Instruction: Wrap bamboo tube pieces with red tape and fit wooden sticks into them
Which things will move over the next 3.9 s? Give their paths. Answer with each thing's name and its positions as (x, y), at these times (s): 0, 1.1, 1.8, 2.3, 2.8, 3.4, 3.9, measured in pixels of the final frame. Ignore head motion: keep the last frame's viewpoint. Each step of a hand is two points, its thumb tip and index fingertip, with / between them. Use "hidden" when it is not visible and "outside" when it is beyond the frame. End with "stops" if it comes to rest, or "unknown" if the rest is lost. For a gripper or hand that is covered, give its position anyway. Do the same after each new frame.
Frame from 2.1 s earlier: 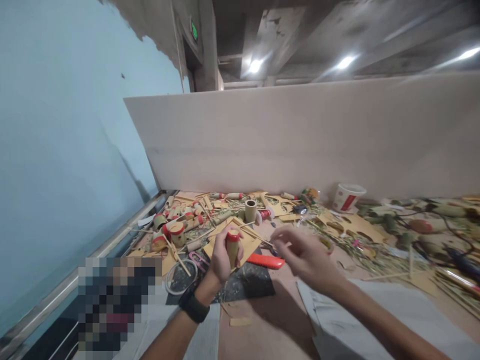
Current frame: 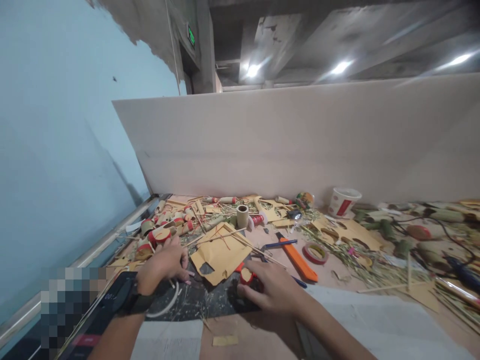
green bamboo tube with red-taped cap: (246, 281) (246, 269) (244, 272) stops
purple thread snips: (187, 275) (222, 234) (227, 246) (227, 246) (231, 250) (232, 250) (234, 252)
left hand: (186, 282)/(185, 272) (220, 230)/(218, 229) (231, 241)/(228, 242) (230, 241)/(226, 243) (235, 248)/(232, 248) (235, 249)/(232, 247) (237, 253)/(235, 252)
right hand: (243, 287)/(246, 281) (242, 270)/(241, 263) (239, 277)/(236, 263) (239, 277)/(238, 272) (241, 278)/(239, 264) (245, 280)/(237, 267) (243, 278)/(241, 268)

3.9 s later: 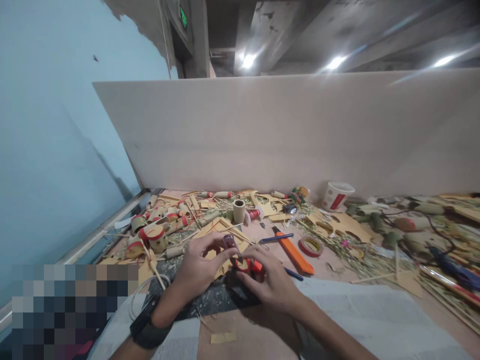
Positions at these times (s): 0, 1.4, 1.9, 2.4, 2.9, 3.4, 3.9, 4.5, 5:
purple thread snips: (233, 249) (223, 242) (210, 241) hidden hidden hidden hidden (201, 264) (201, 264)
left hand: (236, 250)/(233, 248) (227, 238)/(222, 239) (213, 244)/(213, 249) (233, 265)/(240, 260) (244, 277)/(245, 278) (226, 246)/(227, 249) (217, 240)/(220, 238) (244, 259)/(255, 257) (223, 230)/(223, 227)
right hand: (241, 274)/(239, 264) (242, 273)/(251, 267) (244, 277)/(246, 276) (243, 275)/(250, 271) (245, 275)/(252, 272) (241, 272)/(252, 271) (241, 276)/(249, 271) (245, 269)/(245, 258) (251, 255)/(248, 247)

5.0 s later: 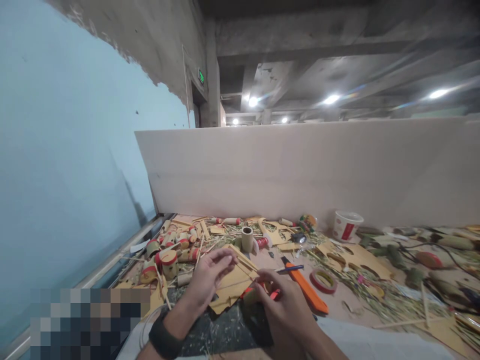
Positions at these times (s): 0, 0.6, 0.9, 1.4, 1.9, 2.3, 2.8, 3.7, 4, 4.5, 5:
green bamboo tube with red-taped cap: (253, 297) (265, 283) (272, 275) (270, 278) (263, 300) (252, 317) (248, 317) (246, 322) stops
white spool of red thread: (262, 243) (262, 243) (262, 243) (262, 243) (262, 243) (262, 243) (263, 243) (265, 231) (231, 243) (239, 269) (215, 255)
small pale bamboo toy with red string: hidden (214, 244) (209, 239) (213, 241) (189, 208) (195, 231) (197, 233) hidden hidden hidden hidden
wooden stick with red knot: (250, 266) (246, 243) (250, 239) (252, 243) (258, 272) (252, 268) stops
left hand: (231, 257)/(232, 254) (222, 217)/(220, 211) (213, 207)/(216, 204) (209, 199)/(208, 203) (180, 183)/(180, 185) (199, 211)/(193, 214) (256, 241)/(259, 248) (272, 240)/(272, 236) (242, 254)/(242, 244) (244, 277)/(248, 268) (218, 253)/(219, 259)
right hand: (259, 285)/(255, 277) (275, 261)/(268, 258) (283, 256)/(276, 252) (282, 258)/(275, 255) (267, 273)/(262, 278) (244, 313)/(242, 303) (246, 334)/(240, 313) unknown

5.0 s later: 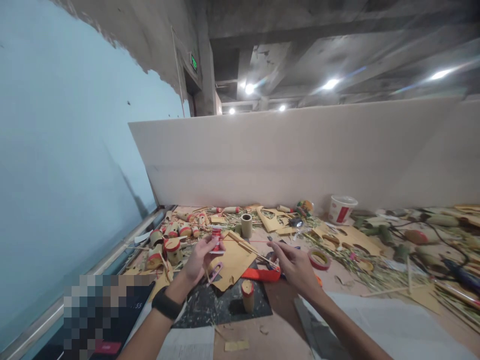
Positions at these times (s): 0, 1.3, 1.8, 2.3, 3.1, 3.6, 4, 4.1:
purple thread snips: (215, 273) (215, 273) (215, 273) (218, 265) (224, 251) (237, 218) hidden hidden
white spool of red thread: (217, 241) (208, 251) (213, 261) (216, 251) (221, 232) (225, 229) (247, 244) (247, 238)
left hand: (220, 238)/(221, 243) (210, 260)/(207, 262) (217, 274)/(215, 268) unknown
right hand: (272, 245)/(267, 252) (278, 245)/(278, 257) (277, 249)/(276, 259) (280, 245)/(279, 255) (285, 239)/(279, 245) (248, 208)/(234, 221) (239, 217)/(236, 231) (238, 221)/(238, 232)

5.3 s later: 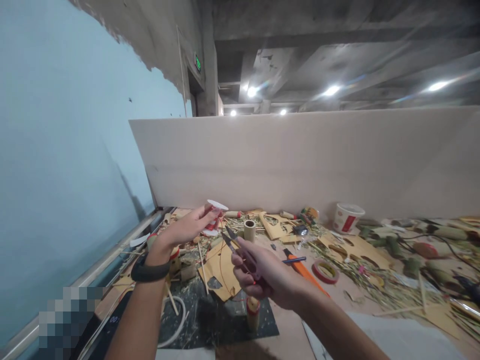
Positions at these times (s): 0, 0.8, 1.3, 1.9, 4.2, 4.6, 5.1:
purple thread snips: (241, 252) (242, 251) (241, 251) (237, 252) hidden (256, 234) (250, 259)
white spool of red thread: (214, 218) (220, 222) (218, 225) (216, 228) (245, 282) stops
left hand: (222, 210)/(221, 221) (223, 211)/(229, 215) (221, 213)/(229, 217) (212, 217)/(224, 219) (249, 231)/(245, 238) (240, 222)/(239, 232) (240, 218)/(241, 228)
right hand: (237, 237)/(242, 262) (238, 235)/(228, 251) (237, 240)/(237, 256) (235, 240)/(233, 258) unknown

